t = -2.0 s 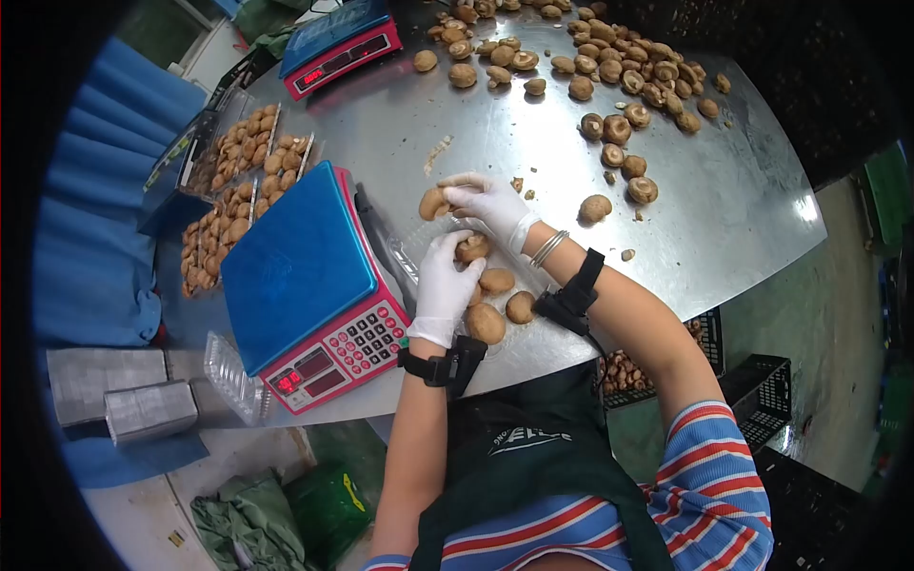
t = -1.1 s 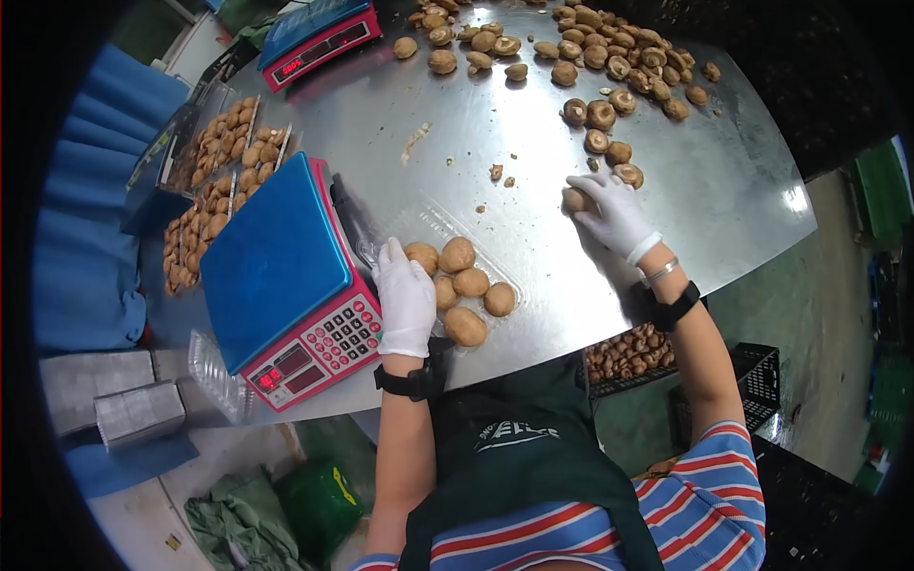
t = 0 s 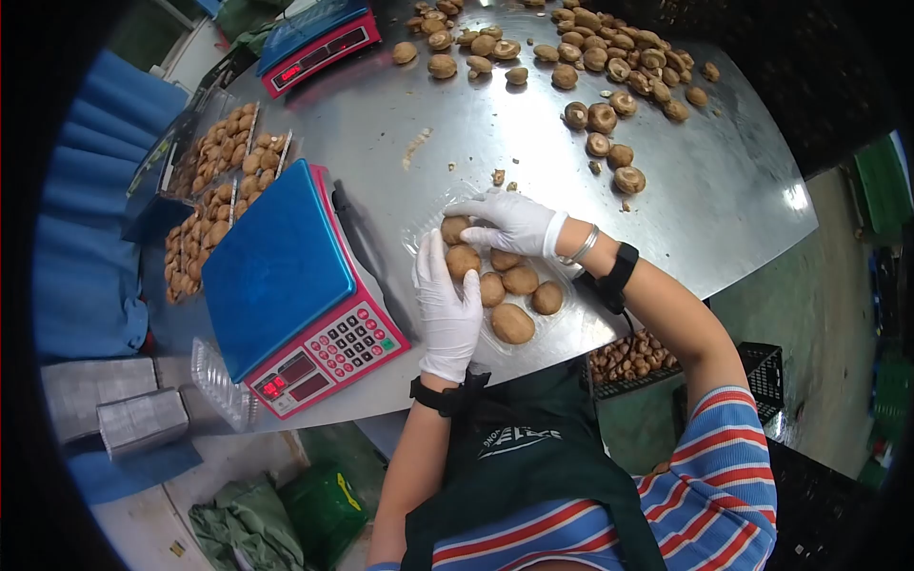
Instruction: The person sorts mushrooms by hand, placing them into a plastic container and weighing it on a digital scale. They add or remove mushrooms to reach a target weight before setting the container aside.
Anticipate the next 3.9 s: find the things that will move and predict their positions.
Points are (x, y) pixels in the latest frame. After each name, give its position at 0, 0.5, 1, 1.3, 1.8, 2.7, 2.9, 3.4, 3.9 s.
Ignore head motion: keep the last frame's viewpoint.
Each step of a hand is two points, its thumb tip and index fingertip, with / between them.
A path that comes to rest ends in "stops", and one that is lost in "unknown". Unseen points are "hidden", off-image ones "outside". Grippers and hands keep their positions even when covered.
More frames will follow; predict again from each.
clear plastic tray: (483, 268) (483, 268) (483, 268) (483, 268) (483, 268) (483, 268) (483, 268) (483, 268) (449, 263)
brown mushroom: (506, 257) (508, 247) (738, 330) hidden hidden hidden hidden hidden hidden
brown mushroom: (628, 180) (628, 180) (628, 180) (628, 180) (615, 229) (497, 247) (478, 245) stops
brown mushroom: (620, 156) (620, 156) (620, 156) (620, 156) (581, 202) (459, 302) (519, 313) hidden hidden
brown mushroom: (598, 144) (598, 144) (598, 144) (598, 144) (598, 144) (598, 144) (598, 144) (598, 144) (561, 128)
left hand: (470, 275)/(433, 233) (473, 278)/(456, 232) (466, 267)/(450, 225) (460, 277)/(436, 235) (511, 273)/(487, 230) (460, 308)/(460, 284) (530, 334)/(512, 289) (607, 351)/(622, 318) (524, 330)/(545, 310)
right hand: (467, 233)/(452, 215) (524, 260)/(500, 223) (742, 343)/(763, 328) (675, 229)/(702, 188) (601, 188)/(566, 182) (499, 258)/(490, 210) (560, 274)/(553, 213) (700, 349)/(694, 313) (561, 137)/(563, 121)

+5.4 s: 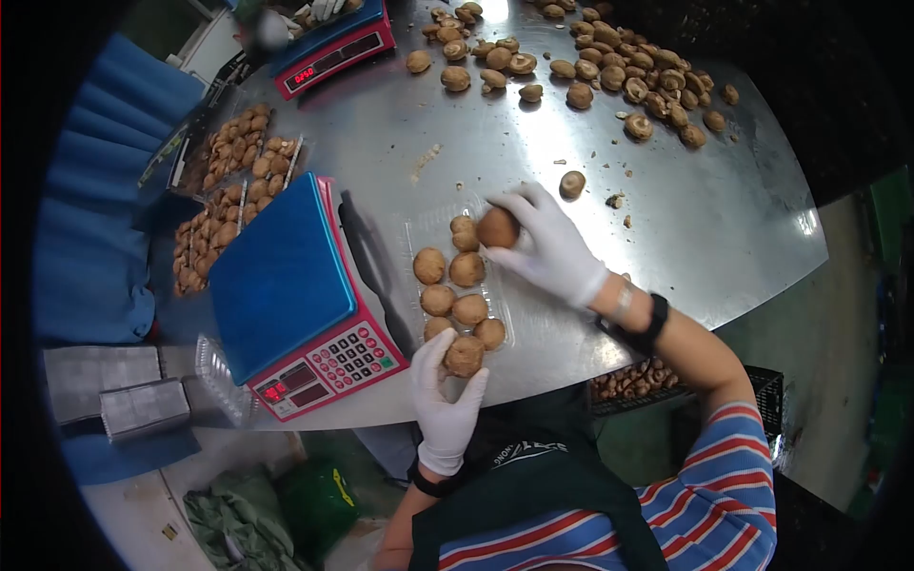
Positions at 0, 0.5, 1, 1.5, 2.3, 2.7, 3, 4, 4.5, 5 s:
dark brown mushroom: (497, 227) (427, 221) stops
brown mushroom: (464, 355) (487, 348) (550, 344) (495, 360) (472, 391) (433, 391) (496, 385) hidden hidden hidden
small brown mushroom: (571, 184) (571, 184) (571, 184) (525, 310) (539, 338) (443, 248) stops
left hand: (479, 375)/(446, 334) (502, 371)/(478, 328) (560, 363)/(547, 319) (520, 378)/(478, 330) (492, 402)/(463, 372) (458, 403)/(419, 371) (513, 397)/(489, 358) (579, 380)/(586, 368) (577, 382)/(584, 371) (574, 387)/(583, 380)
right hand: (492, 255)/(492, 196) (553, 190)/(548, 155) (550, 278)/(543, 216) (522, 326)/(520, 269) (530, 359)/(546, 306) (454, 253)/(437, 217) (506, 369)/(500, 319) (566, 172)/(594, 140) (505, 253)/(507, 242) (710, 351)/(716, 346)

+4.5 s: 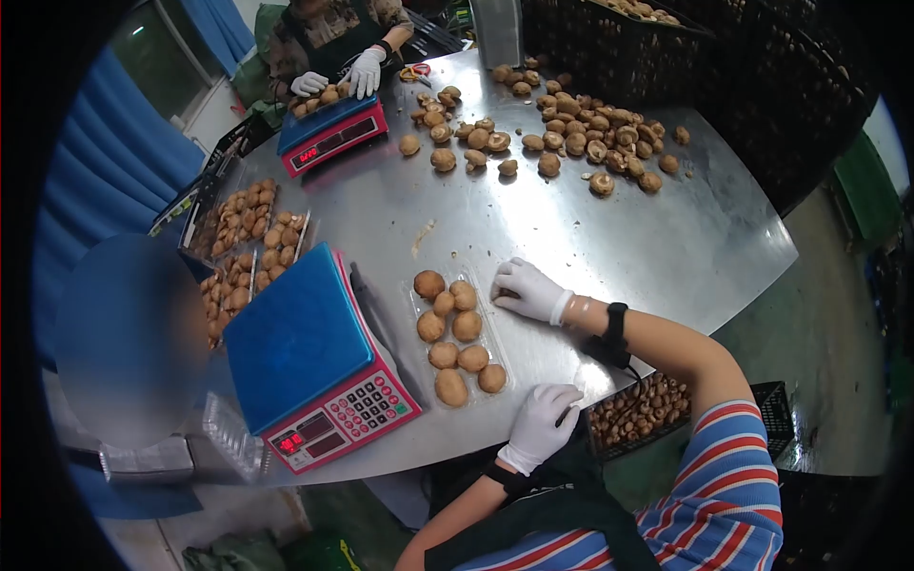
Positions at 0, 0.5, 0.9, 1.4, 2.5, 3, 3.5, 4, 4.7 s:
large brown mushroom: hidden hidden hidden hidden (593, 284) (583, 312) (571, 353) stops
brown mushroom: hidden hidden hidden hidden hidden (604, 257) (617, 259) (617, 259) (620, 268)
long-stemmed brown mushroom: hidden hidden hidden hidden hidden hidden (579, 191) (769, 332) hidden
left hand: (574, 409)/(579, 398) (572, 414)/(579, 406) (576, 406)/(582, 397) (581, 405)/(589, 395) (592, 383)/(592, 361) (588, 326)/(580, 284) (573, 371)/(562, 330) stops
right hand: (497, 306)/(499, 297) (694, 365)/(699, 358) (706, 113)/(707, 112) (588, 131)/(592, 117) (597, 170)/(606, 149) (598, 308)/(585, 278) (588, 214)/(569, 189) (741, 340)/(763, 320) (623, 285)/(616, 260)

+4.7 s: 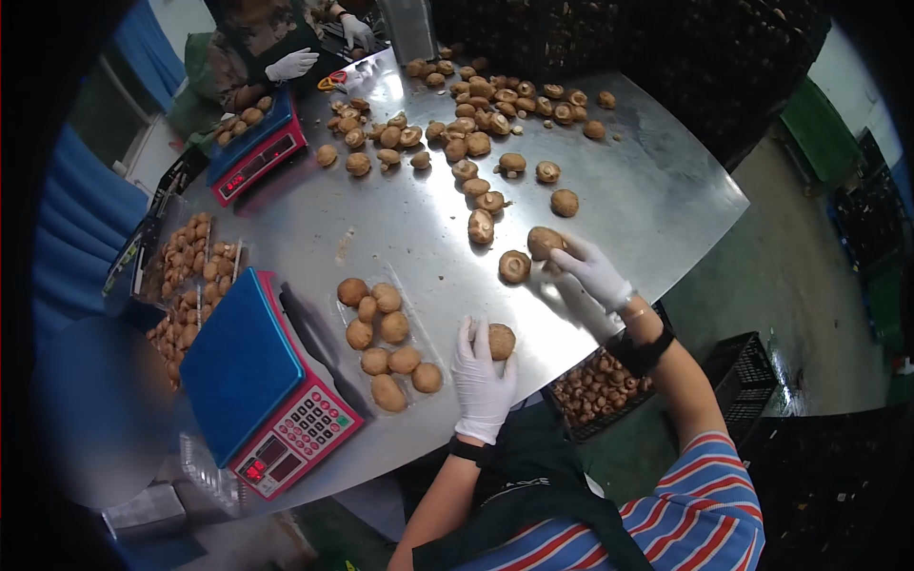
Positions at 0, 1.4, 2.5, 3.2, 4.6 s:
large brown mushroom: (514, 266) (513, 286) outside outside outside
right hand: (547, 260)/(538, 235) (529, 266)/(500, 285) outside outside outside

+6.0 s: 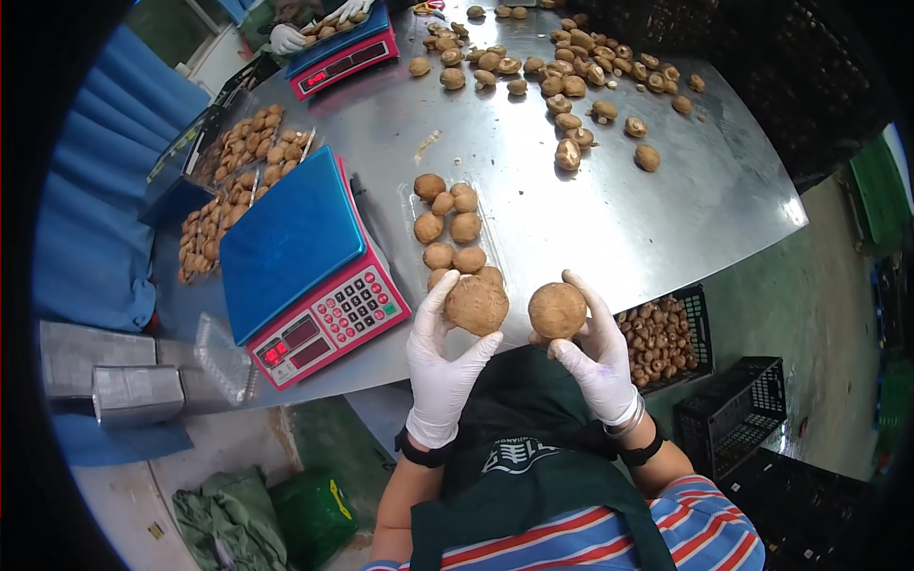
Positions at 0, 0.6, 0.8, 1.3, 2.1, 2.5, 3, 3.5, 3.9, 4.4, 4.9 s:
large brown mushroom: (476, 304) (454, 302) (448, 239) (435, 233) stops
large brown mushroom: (557, 310) (545, 298) (519, 251) (480, 266) (443, 166) (460, 158) (415, 176) (422, 180) (425, 185) (287, 191) (287, 191)
left hand: (501, 335)/(453, 274) (470, 325)/(430, 282) (462, 261)/(428, 218) (438, 290)/(411, 252) (504, 346)/(493, 354) (516, 343)/(504, 347) (510, 329)/(502, 314) (508, 329)/(505, 313) (505, 332)/(503, 321) (440, 323)/(442, 336) (439, 322)/(442, 336)
right hand: (549, 347)/(563, 279) (543, 328)/(553, 275) (527, 279)/(531, 229) (494, 293)/(493, 241) (450, 185)/(460, 149) (463, 172)/(475, 145) (415, 184)/(426, 159) (434, 189)/(438, 170) (440, 186)/(452, 177) (432, 180)/(423, 175) (428, 178)/(422, 177)

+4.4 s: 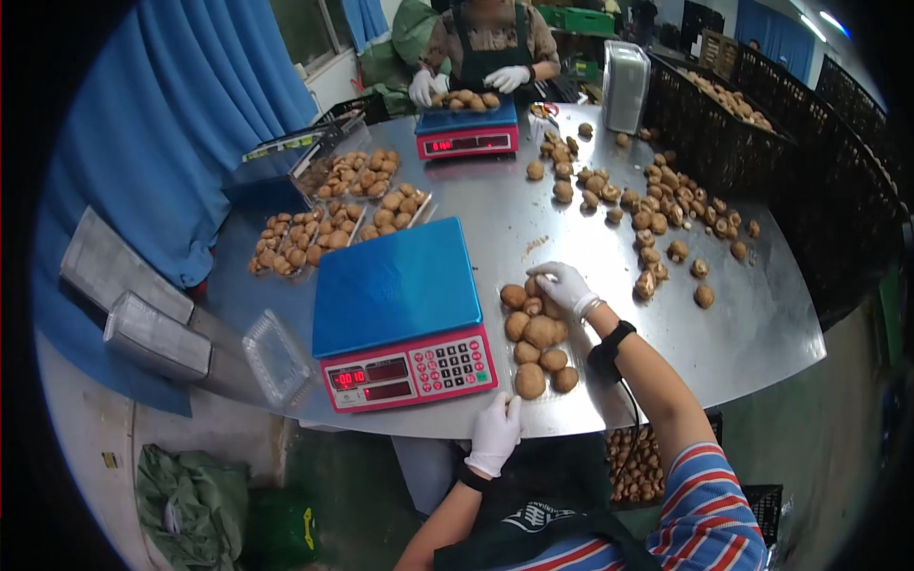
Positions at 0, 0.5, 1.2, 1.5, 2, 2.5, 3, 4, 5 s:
clear plastic tray: (537, 340) (540, 342) (553, 328) (497, 303) (404, 301) stops
clear plastic tray: (276, 358) (276, 358) (276, 358) (276, 358) (276, 358) (271, 347) (274, 343) (191, 305) (574, 342)
left hand: (519, 398)/(515, 410) (519, 398)/(515, 410) (532, 388)/(531, 400) (472, 370)/(476, 383) (288, 389)/(296, 394) (287, 335)/(289, 349) (293, 336)/(294, 343) (220, 378)/(240, 383) (567, 415)/(564, 395)
right hand: (538, 279)/(530, 272) (535, 276)/(527, 273) (590, 329)/(587, 314) (538, 303)/(535, 286) (532, 366)/(527, 348) (567, 394)/(561, 385) (562, 396)/(558, 389) (558, 400)/(556, 393) (642, 300)/(643, 265)

